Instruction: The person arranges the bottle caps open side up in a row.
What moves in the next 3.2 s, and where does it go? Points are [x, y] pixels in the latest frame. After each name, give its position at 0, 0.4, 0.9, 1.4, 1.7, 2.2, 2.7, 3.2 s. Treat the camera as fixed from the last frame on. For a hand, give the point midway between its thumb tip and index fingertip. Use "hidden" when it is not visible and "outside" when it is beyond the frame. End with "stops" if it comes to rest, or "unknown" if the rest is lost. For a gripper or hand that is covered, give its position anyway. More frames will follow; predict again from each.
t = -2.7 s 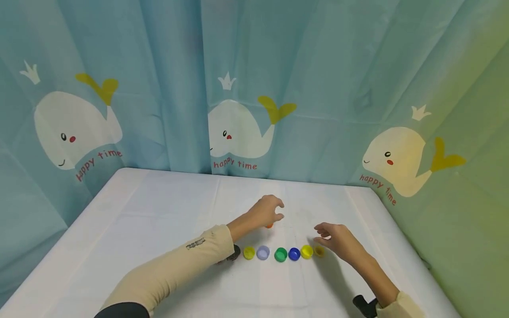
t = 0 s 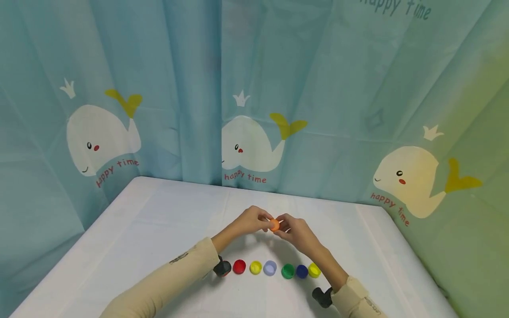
orange bottle cap: [274, 225] [272, 229] [274, 236] [276, 238] [280, 238] [299, 238] [318, 248] [334, 255]
left hand: [274, 224] [274, 227] [272, 234] [275, 243] [279, 245] [297, 247] [315, 257] [329, 265]
right hand: [274, 229] [274, 229] [274, 239] [278, 245] [283, 245] [304, 245] [323, 255] [337, 264]

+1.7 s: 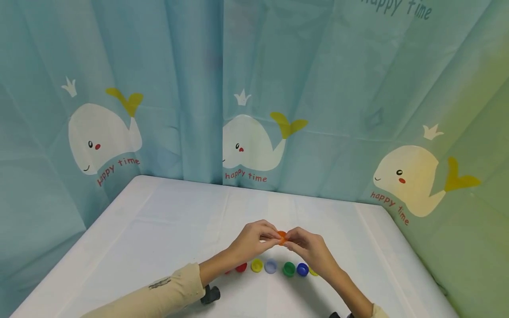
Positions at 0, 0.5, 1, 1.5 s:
orange bottle cap: [282, 237] [300, 237] [319, 246] [335, 253]
left hand: [281, 243] [298, 246] [316, 256] [329, 263]
right hand: [284, 244] [305, 244] [323, 253] [338, 262]

